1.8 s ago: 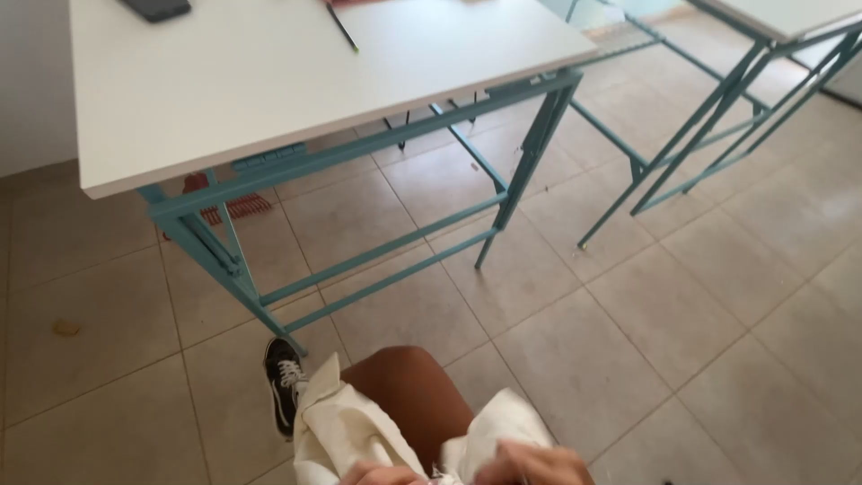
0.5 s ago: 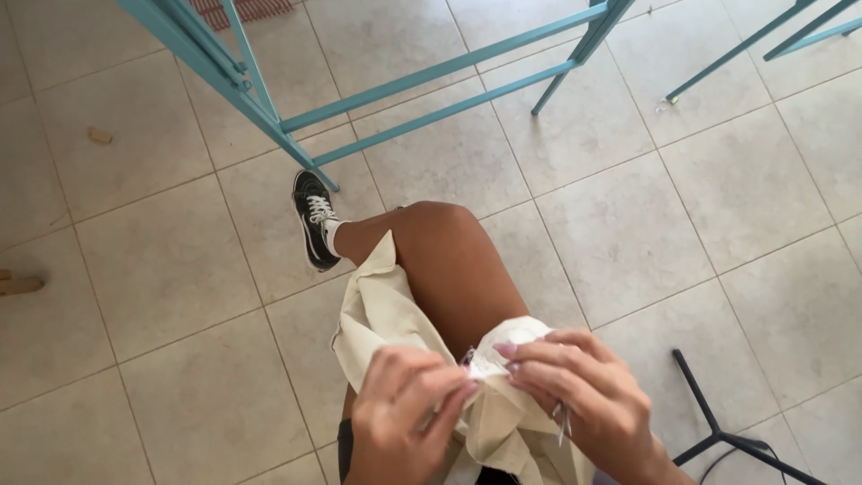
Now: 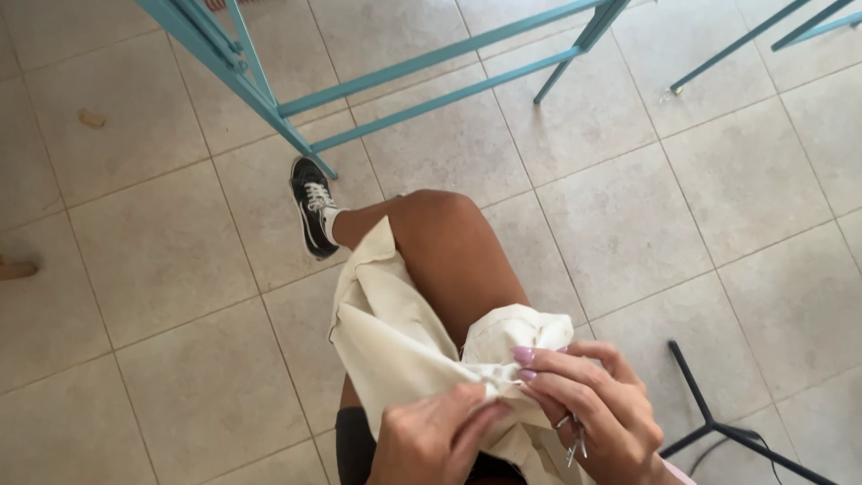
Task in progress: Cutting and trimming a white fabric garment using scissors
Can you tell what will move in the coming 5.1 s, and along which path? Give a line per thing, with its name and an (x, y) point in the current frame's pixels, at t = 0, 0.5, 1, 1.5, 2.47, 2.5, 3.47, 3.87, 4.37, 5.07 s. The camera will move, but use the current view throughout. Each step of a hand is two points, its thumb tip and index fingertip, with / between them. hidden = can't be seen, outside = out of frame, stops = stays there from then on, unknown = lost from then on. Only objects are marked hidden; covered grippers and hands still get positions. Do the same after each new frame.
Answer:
white fabric garment: (438, 361) (432, 355) (431, 356) (430, 356) (435, 362) (434, 364) (456, 356) (439, 316) (442, 314) (445, 323)
small metal scissors: (575, 434) (513, 443) (519, 442) (523, 434) (569, 388) (574, 388) (530, 390) (515, 391) (545, 381) (501, 411)
left hand: (501, 402)/(486, 390) (485, 399)/(493, 391) (484, 400)/(489, 390) (486, 401)/(492, 392) (493, 404)/(492, 398) (490, 404)/(490, 396) (479, 442)/(455, 433) (478, 350)/(472, 350) (483, 359)/(477, 357) (475, 358)/(473, 360)
right hand: (529, 380)/(528, 375) (537, 466)/(565, 449) (477, 482)/(510, 440) (484, 484)/(505, 449) (512, 393)/(530, 381) (514, 390)/(533, 380) (555, 423)/(563, 427) (500, 351)/(498, 347) (514, 357)/(521, 358) (464, 445)/(483, 416)

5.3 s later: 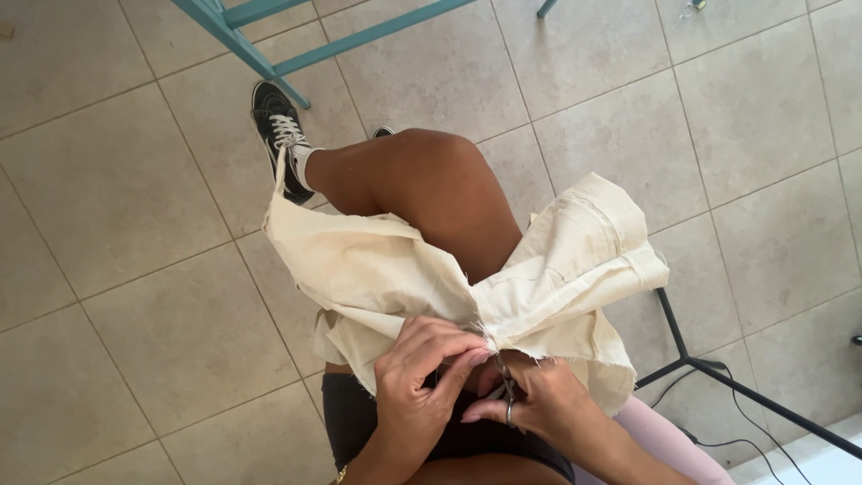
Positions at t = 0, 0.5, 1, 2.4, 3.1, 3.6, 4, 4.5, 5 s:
white fabric garment: (444, 294) (444, 294) (443, 293) (427, 291) (425, 291) (424, 291) (421, 296) (422, 301) (440, 328)
small metal scissors: (506, 384) (507, 382) (507, 382) (576, 384) (511, 386) (516, 385) (587, 390) (596, 390) (572, 364)
left hand: (486, 344)/(484, 346) (485, 344)/(483, 347) (483, 341)/(483, 346) (517, 380)/(483, 356) (482, 355)/(484, 353) (486, 357)/(488, 358) (480, 359)/(488, 361) (484, 378)/(482, 375) (485, 358)/(482, 359)
right hand: (466, 419)/(488, 385) (465, 415)/(487, 383) (465, 411)/(489, 381) (517, 365)/(538, 363) (471, 427)/(496, 399) (476, 423)/(501, 394) (515, 398)/(520, 363) (527, 361)/(541, 364) (517, 401)/(523, 355)

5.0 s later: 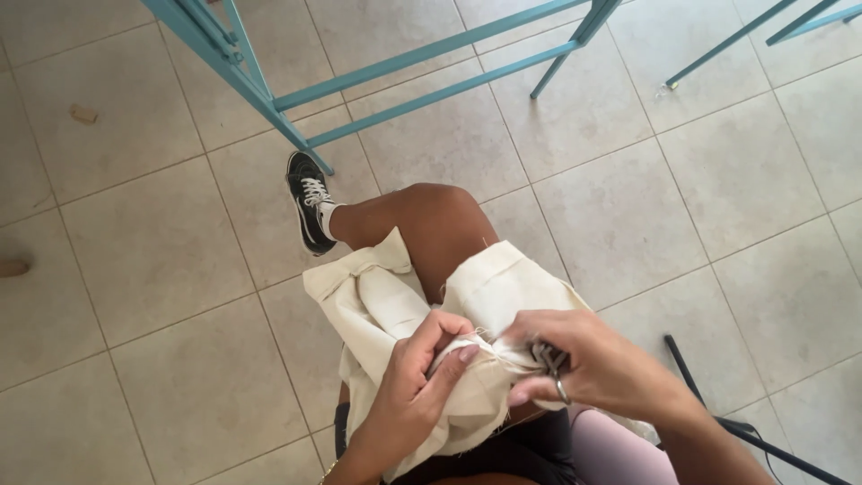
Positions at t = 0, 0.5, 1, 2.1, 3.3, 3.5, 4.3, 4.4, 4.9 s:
white fabric garment: (438, 330) (440, 346) (465, 346) (461, 350) (459, 350) (460, 349) (459, 349) (459, 348) (429, 355)
small metal scissors: (550, 364) (548, 330) (558, 435) (572, 429) (566, 432) (566, 432) (562, 431) (564, 436) (594, 401)
left hand: (472, 346)/(471, 352) (505, 402)/(454, 411) (525, 413)/(490, 421) (528, 413)/(478, 423) (525, 407)/(471, 421) (530, 408)/(469, 420) (536, 412)/(475, 425) (534, 413)/(471, 425) (512, 409)/(457, 425)
right hand: (504, 397)/(509, 358) (511, 351)/(515, 332) outside/(572, 453) (552, 475)/(587, 435) (545, 483)/(569, 436) (545, 479)/(567, 436) (543, 482)/(554, 436) (553, 482)/(551, 425) (542, 379)/(540, 369)

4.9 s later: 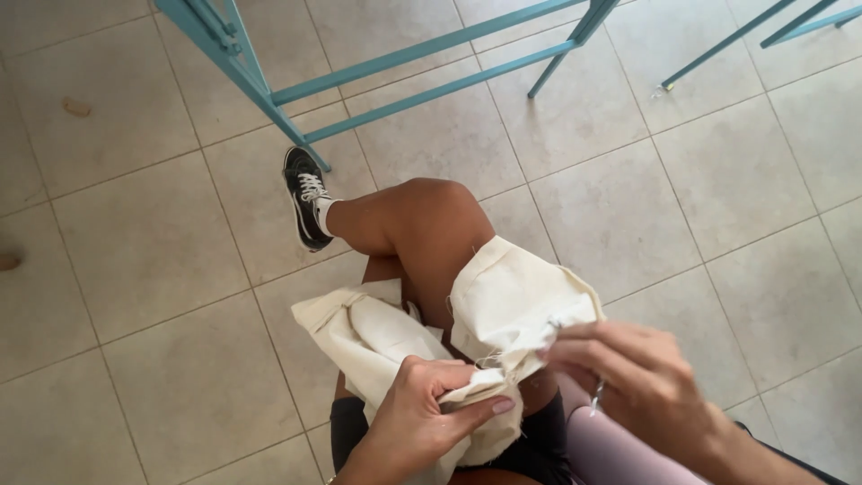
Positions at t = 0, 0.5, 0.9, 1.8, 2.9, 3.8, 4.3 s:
white fabric garment: (431, 348) (437, 341) (436, 346) (437, 351) (405, 410) (428, 261) (506, 272)
small metal scissors: (597, 393) (610, 440) (555, 415) (558, 423) (559, 354) (710, 226) hidden
white fabric offcut: hidden hidden hidden hidden (536, 354) (502, 406) (502, 406)
left hand: (514, 401)/(459, 417) (518, 396)/(494, 408) (516, 396)/(456, 424) (526, 411)/(470, 432) (398, 361)/(390, 378) unknown
right hand: (545, 372)/(544, 362) (570, 437)/(578, 426) (538, 474)/(565, 446) outside/(562, 451) (529, 323)/(538, 307) (663, 213)/(700, 215) (645, 392)/(632, 377)

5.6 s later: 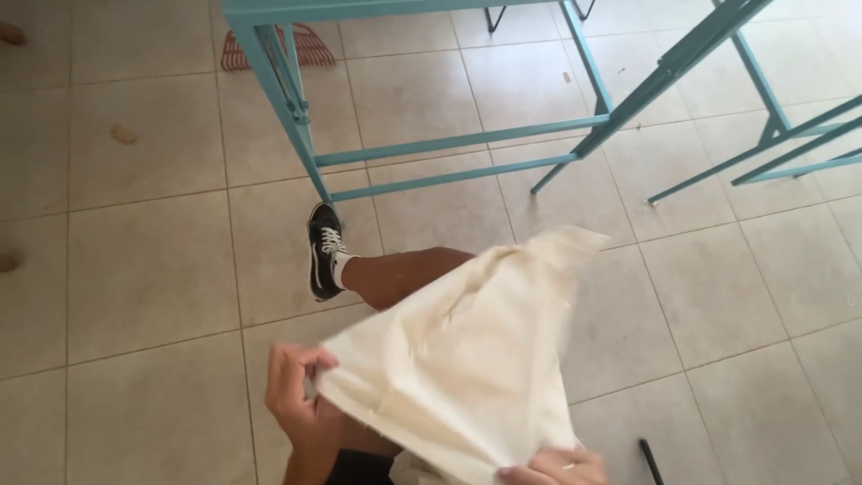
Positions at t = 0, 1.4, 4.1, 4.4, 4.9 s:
white fabric garment: (471, 357) (486, 361) (513, 340) (531, 342) (505, 322)
small metal scissors: hidden (603, 366) hidden (555, 391) (527, 383)
left hand: (335, 363)/(336, 372) (440, 432)/(423, 348) (539, 407)/(500, 335) (521, 357)/(516, 320) (520, 365)/(526, 331)
right hand: (508, 480)/(497, 467) (558, 330)/(550, 307) (568, 443)/(522, 352) (521, 398)/(523, 349) (505, 395)/(501, 380)

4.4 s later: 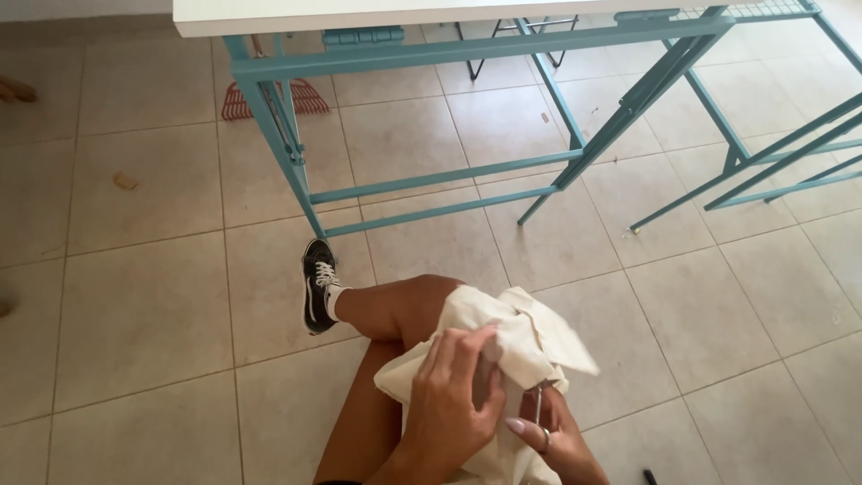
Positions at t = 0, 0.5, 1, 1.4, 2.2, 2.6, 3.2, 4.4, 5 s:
white fabric garment: (512, 357) (486, 337) (478, 370) (492, 377) (496, 375) (503, 389) (524, 387) (499, 375) (496, 388)
small metal scissors: (540, 408) (511, 399) hidden hidden (538, 426) (558, 423) (595, 417) (562, 355) (574, 351)
left hand: (498, 366)/(492, 331) (497, 374)/(501, 340) (518, 425)/(524, 419) (471, 432)/(469, 414) (478, 390)/(465, 398) (481, 368)/(472, 383) (466, 376)/(459, 377) (485, 411)/(479, 388) (477, 404)/(438, 424)
right hand: (507, 416)/(509, 369) (490, 411)/(487, 398) unknown

